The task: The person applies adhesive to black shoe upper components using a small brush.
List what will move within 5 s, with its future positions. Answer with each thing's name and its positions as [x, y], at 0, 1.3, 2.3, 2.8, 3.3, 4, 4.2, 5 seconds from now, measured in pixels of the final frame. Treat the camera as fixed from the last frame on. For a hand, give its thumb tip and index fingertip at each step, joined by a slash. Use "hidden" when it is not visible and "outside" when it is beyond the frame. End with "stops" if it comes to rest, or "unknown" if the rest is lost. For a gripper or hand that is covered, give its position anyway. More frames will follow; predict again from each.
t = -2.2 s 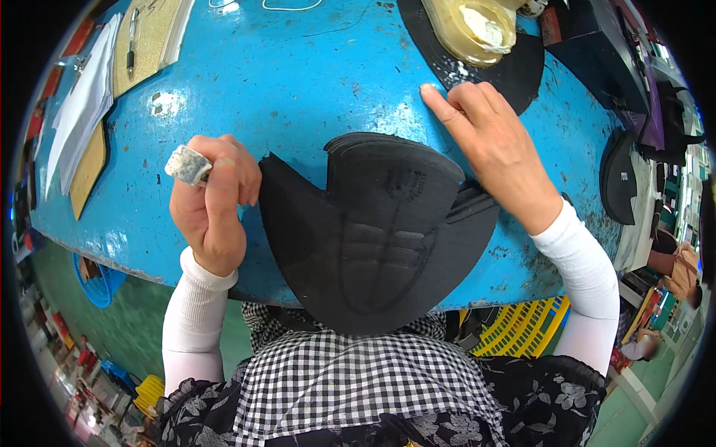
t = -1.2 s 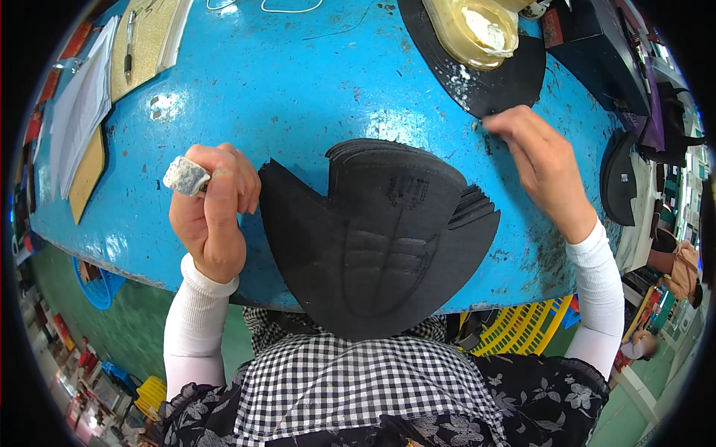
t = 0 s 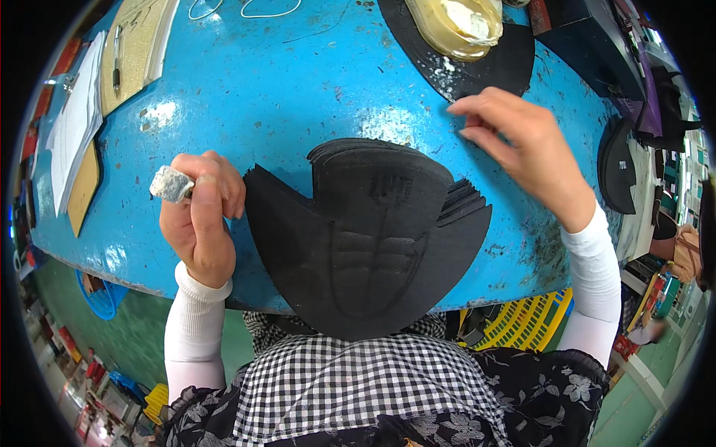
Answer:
worn glue-caked sponge tip: hidden [174, 179] [179, 145] [169, 126] [163, 111] [129, 267] [422, 365] [497, 387]
metal clip: hidden [191, 187] [182, 153] [179, 139] [231, 204] [376, 337] [416, 366] [481, 421]
right hand: [470, 132]/[474, 120] [418, 111]/[426, 105] [460, 104]/[468, 101] [473, 86]/[478, 97] [590, 262]/[593, 259] [610, 295]/[609, 288] [562, 304]/[567, 300] [444, 398]/outside

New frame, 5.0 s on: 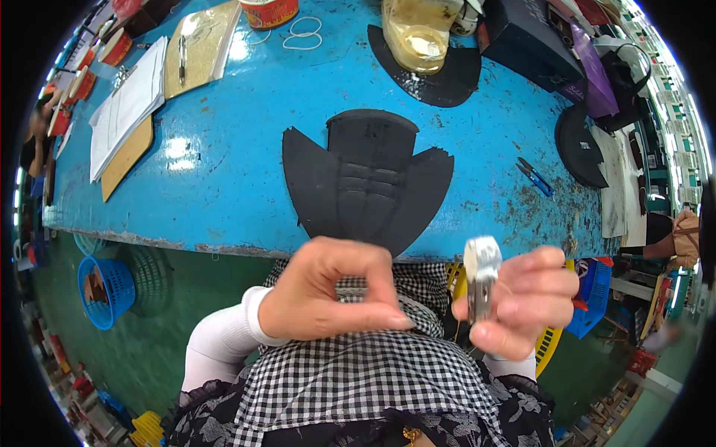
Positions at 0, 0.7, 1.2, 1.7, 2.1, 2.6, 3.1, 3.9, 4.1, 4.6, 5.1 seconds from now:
worn glue-caked sponge tip: [482, 255] [497, 252] [437, 279] [417, 286] [442, 246] [503, 306] hidden hidden hidden hidden hidden
metal clip: [480, 299] [480, 234] [470, 232] [460, 231] [485, 186] stops
left hand: [400, 323]/[385, 318] [432, 295]/[422, 205] [422, 276]/[434, 249] [406, 290]/[408, 261] [442, 269]/[426, 265] [489, 300]/[494, 288] [357, 254]/[362, 233] [259, 76]/[256, 106] [289, 100]/[278, 121] [296, 100]/[279, 119] [285, 115]/[270, 117]
right hand: [439, 296]/[464, 338] [502, 217]/[464, 215] [457, 242]/[433, 234] [469, 239]/[477, 230] [482, 213]/[492, 199] [507, 316]/[520, 305] [576, 311]/[578, 309] outside outside outside outside

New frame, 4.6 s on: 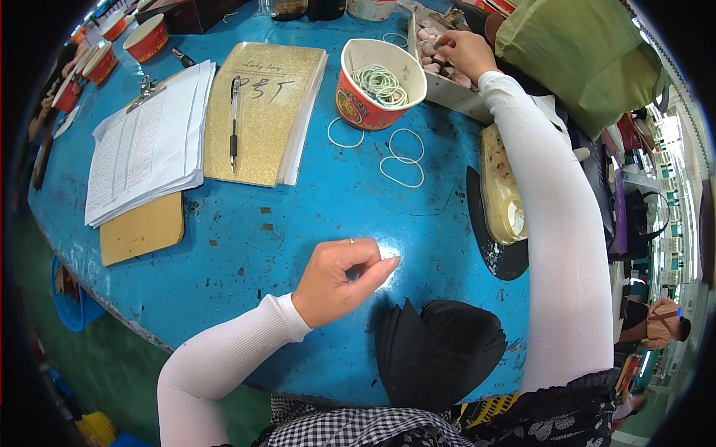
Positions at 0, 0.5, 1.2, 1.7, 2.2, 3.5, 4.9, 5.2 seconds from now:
fresh pale pink sponge tip: hidden [511, 237] [495, 446] outside outside outside outside [472, 443]
blue thread snips: [548, 331] [548, 331] [548, 331] [548, 331] [548, 331] outside [497, 418] [539, 360]
left hand: [391, 265]/[366, 277] [386, 293]/[370, 293] outside outside outside outside outside [464, 443]/[472, 438]
right hand: [440, 47]/[441, 42] [542, 223]/[499, 204] [498, 444]/[490, 420] outside/[480, 437] outside/[496, 445] outside/[507, 427] [483, 410]/[492, 400] [529, 344]/[542, 339]

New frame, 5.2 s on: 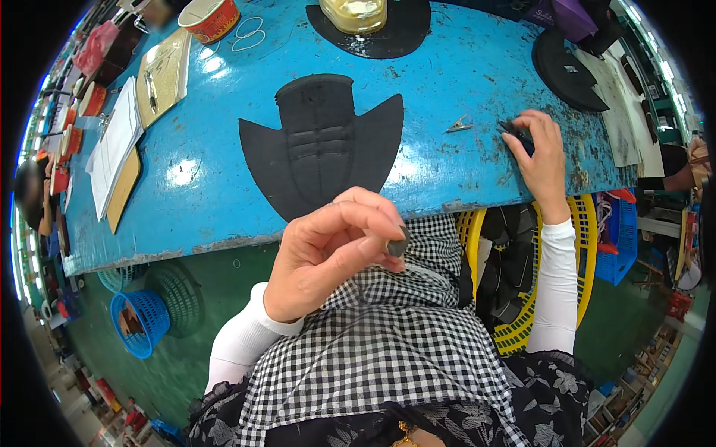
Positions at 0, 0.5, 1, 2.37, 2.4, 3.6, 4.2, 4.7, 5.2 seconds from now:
metal clip: [459, 125] [452, 144] [411, 251] [395, 263] [394, 264] [389, 243] [392, 226] [370, 242] [378, 231]
fresh pale pink sponge tip: [396, 242] [390, 246] [387, 253] [387, 261] [387, 261] [369, 240] [369, 230] [364, 244] [362, 227]
left hand: [375, 241]/[391, 233] [405, 273]/[402, 235] [403, 280]/[400, 245] [393, 277]/[394, 251] [393, 278]/[393, 251] [383, 261]/[375, 232] [382, 249]/[372, 218] [373, 243]/[367, 228] [381, 257]/[363, 187]
right hand: [508, 132]/[520, 121] [463, 153]/[462, 139] [426, 252]/[415, 247] [422, 262]/[414, 257] [420, 263]/[413, 257] [400, 258]/[400, 229] [399, 236]/[400, 221] [405, 228]/[399, 236] [396, 237]/[402, 223]

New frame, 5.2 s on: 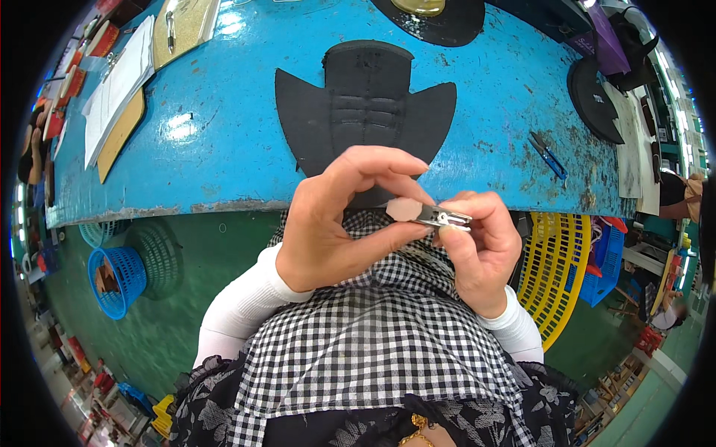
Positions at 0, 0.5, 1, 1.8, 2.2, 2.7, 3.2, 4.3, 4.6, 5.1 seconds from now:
metal clip: [446, 218] [464, 156] outside outside outside [431, 91] [413, 88] outside [472, 7] [419, 74]
fresh pale pink sponge tip: [404, 209] [422, 154] outside outside outside [404, 107] [393, 90] outside [453, 18] [397, 85]
black shoe upper: [365, 112] [365, 112] [365, 112] [383, 110] [372, 99] [377, 108] [231, 104] stops
left hand: [417, 243]/[420, 169] [391, 224]/[390, 155] [282, 194]/[268, 186] [321, 205]/[344, 152] [357, 235]/[362, 207] [381, 224]/[394, 189] [384, 221]/[394, 187] [290, 196]/[275, 157] [380, 231]/[387, 194] [380, 221]/[385, 188]
right hand: [436, 226]/[444, 212] [450, 171]/[459, 141] outside outside outside [426, 101]/[426, 79] [413, 97]/[415, 72] outside [475, 7]/[471, 2] [411, 87]/[415, 69]

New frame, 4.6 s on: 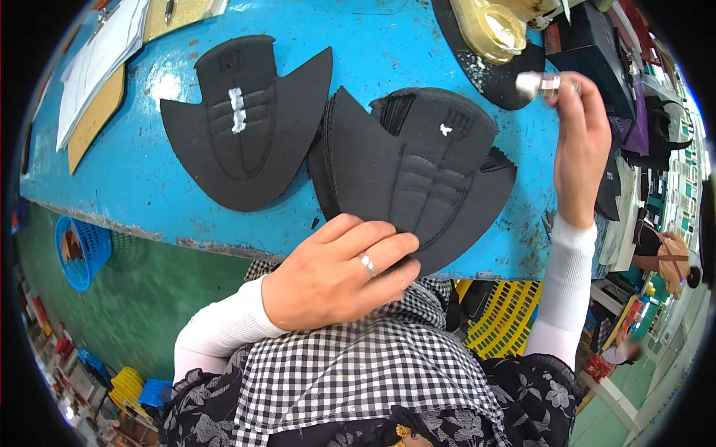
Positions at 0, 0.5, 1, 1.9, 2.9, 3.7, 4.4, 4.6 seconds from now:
metal clip: [554, 84] [481, 148] [550, 161] [457, 186] [480, 179] [538, 136] [535, 37] [554, 57]
fresh pale pink sponge tip: [528, 84] [452, 150] [515, 160] [435, 188] [449, 185] [499, 133] [518, 43] [529, 55]
black shoe upper: [430, 183] [430, 183] [432, 182] [231, 109] [231, 109] [231, 109] hidden hidden
black shoe upper: hidden hidden hidden [429, 183] [429, 183] [431, 182] [240, 99] [240, 99]
left hand: [392, 294]/[411, 268] [395, 286]/[409, 259] [398, 272]/[420, 250] [395, 290]/[413, 259] [398, 277]/[415, 257] [398, 278]/[412, 258] [299, 241]/[315, 221] [383, 288]/[398, 273]
right hand: [558, 87]/[554, 76] [466, 157]/[481, 143] [554, 171]/[548, 149] [450, 192]/[462, 177] [469, 191]/[481, 169] [516, 142]/[534, 121] [531, 35]/[537, 27] [546, 64]/[550, 55]

